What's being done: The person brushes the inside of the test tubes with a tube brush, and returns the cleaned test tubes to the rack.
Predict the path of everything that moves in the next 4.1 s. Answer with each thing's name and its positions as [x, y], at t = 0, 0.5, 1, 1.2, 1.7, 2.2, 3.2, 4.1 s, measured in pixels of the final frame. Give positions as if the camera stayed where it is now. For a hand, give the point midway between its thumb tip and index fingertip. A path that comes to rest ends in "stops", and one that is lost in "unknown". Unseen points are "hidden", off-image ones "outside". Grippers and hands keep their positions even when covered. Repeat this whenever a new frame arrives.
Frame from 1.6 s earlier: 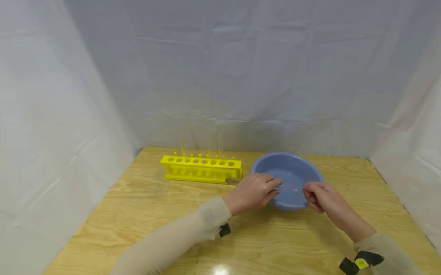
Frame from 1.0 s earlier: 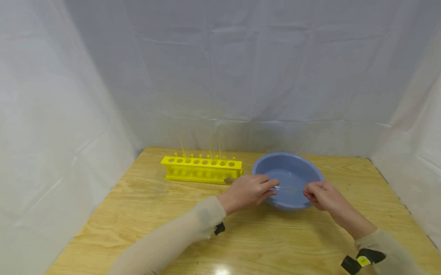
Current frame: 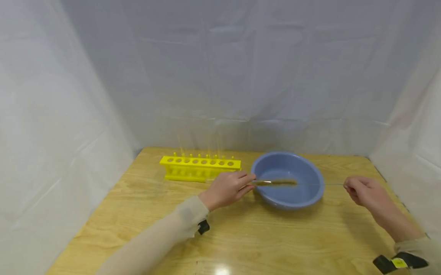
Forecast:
wire-handled tube brush: [298, 183] [293, 184] [277, 186] [262, 187] [257, 185] [257, 186] [289, 185] hidden
clear glass test tube: [239, 181] [237, 183] [243, 184] [249, 186] [252, 184] [252, 186] [243, 183] hidden
left hand: [249, 182] [248, 183] [255, 184] [261, 186] [265, 185] [263, 187] [254, 185] unknown
right hand: [338, 184] [329, 186] [311, 186] [299, 189] [289, 189] [295, 189] [330, 185] unknown

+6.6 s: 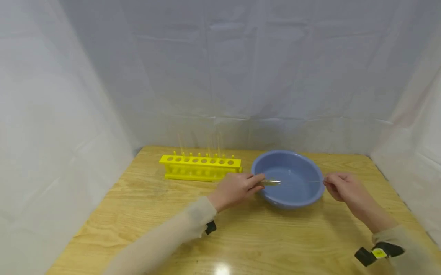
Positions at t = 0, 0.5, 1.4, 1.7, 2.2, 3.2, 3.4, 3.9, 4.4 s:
wire-handled tube brush: [281, 183] [300, 181] [321, 183] [320, 188] [321, 188] [319, 190] [320, 190] [319, 190] hidden
clear glass test tube: [247, 182] [244, 180] [233, 179] [232, 175] [234, 167] [243, 160] [245, 159] [248, 157] hidden
left hand: [259, 183] [255, 181] [247, 178] [248, 176] [248, 171] [251, 169] stops
right hand: [317, 183] [342, 182] [359, 185] [357, 186] [356, 188] [353, 191] stops

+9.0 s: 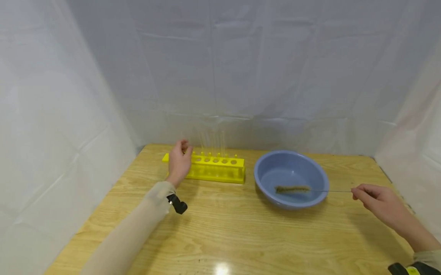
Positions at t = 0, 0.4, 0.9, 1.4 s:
clear glass test tube: [184, 140] [181, 132] [181, 125] hidden
left hand: [186, 142] [184, 137] [185, 130] unknown

